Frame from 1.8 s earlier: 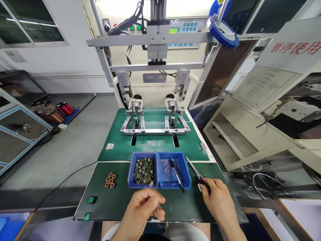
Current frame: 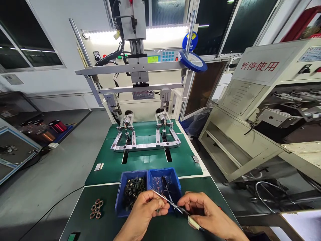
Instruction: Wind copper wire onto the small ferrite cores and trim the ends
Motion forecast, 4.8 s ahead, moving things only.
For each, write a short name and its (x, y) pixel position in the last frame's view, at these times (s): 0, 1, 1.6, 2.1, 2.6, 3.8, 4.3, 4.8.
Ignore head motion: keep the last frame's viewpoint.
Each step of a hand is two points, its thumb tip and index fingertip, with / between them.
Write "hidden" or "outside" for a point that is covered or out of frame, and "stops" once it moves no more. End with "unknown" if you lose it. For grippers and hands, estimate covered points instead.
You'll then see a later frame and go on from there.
black-handled scissors: (182, 210) hidden (193, 204) stops
copper-wound core: (158, 210) hidden hidden hidden hidden outside (104, 235) (96, 224)
copper-wound core: (130, 233) (130, 233) (130, 233) (130, 233) (131, 234) (130, 234) (130, 235) outside
left hand: (166, 199)/(163, 204) (147, 224)/(147, 232) (86, 224)/(92, 220) (94, 228)/(99, 223) (116, 229)/(121, 225) outside/(106, 231) (110, 231)/(107, 231) outside/(125, 230)

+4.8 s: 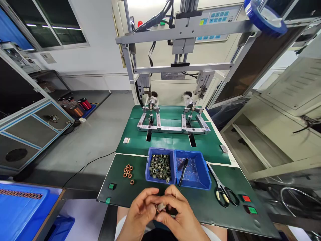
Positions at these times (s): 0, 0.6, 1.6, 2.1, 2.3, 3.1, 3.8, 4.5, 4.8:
copper-wound core: (157, 210) (160, 217) (153, 194) (167, 206) (167, 207) (169, 210) (168, 212) (166, 211) (167, 213)
small grey cylindrical sleeve: (161, 207) (165, 215) (164, 180) stops
left hand: (154, 205)/(157, 192) (161, 211)/(162, 211) (150, 190)/(151, 188) (166, 204)/(162, 196) (164, 206)/(163, 198) (166, 211)/(167, 204) (170, 217)/(168, 205) (162, 210)/(164, 205) (164, 215)/(165, 206)
right hand: (155, 215)/(153, 206) (166, 201)/(164, 209) (165, 191)/(164, 184) (180, 202)/(176, 199) (175, 218)/(168, 192) (175, 213)/(172, 202) (174, 214)/(172, 215) (173, 217)/(175, 212) (171, 214)/(170, 220)

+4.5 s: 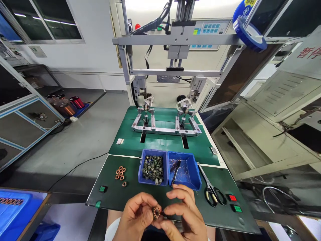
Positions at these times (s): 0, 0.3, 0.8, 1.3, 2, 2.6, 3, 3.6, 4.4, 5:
black-handled scissors: (210, 187) (210, 187) (210, 187) (210, 187) (210, 187) (210, 187) (210, 185) (222, 192) (199, 190) (202, 193)
copper-wound core: (156, 212) (158, 214) (161, 217) hidden hidden hidden hidden hidden hidden hidden
left hand: (153, 211)/(155, 206) (155, 216)/(157, 207) (157, 223)/(156, 206) (160, 219)/(166, 202) (172, 218)/(172, 235) (175, 215)/(174, 231) (170, 191)/(170, 197) (174, 178)/(174, 184) (187, 172)/(181, 179) (188, 175)/(180, 182)
right hand: (164, 218)/(165, 212) (162, 215)/(161, 221) (165, 220)/(162, 211) (164, 215)/(161, 217) (168, 213)/(166, 215) (169, 210)/(170, 215) (213, 185)/(211, 183) (223, 194)/(217, 185) (202, 198)/(193, 187) (204, 197)/(196, 189)

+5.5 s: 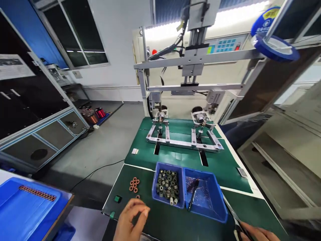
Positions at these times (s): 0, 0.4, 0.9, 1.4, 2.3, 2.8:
copper-wound core: (138, 197) (138, 197) (132, 194) hidden hidden hidden
bunch of copper-wound cores: (134, 185) (134, 185) (134, 186) (132, 189) (134, 190) (125, 199)
left hand: (146, 208)/(150, 211) (129, 195)/(133, 191) (124, 195)/(130, 186) (123, 195)/(130, 186) (115, 199)/(119, 193) (105, 198)/(118, 188)

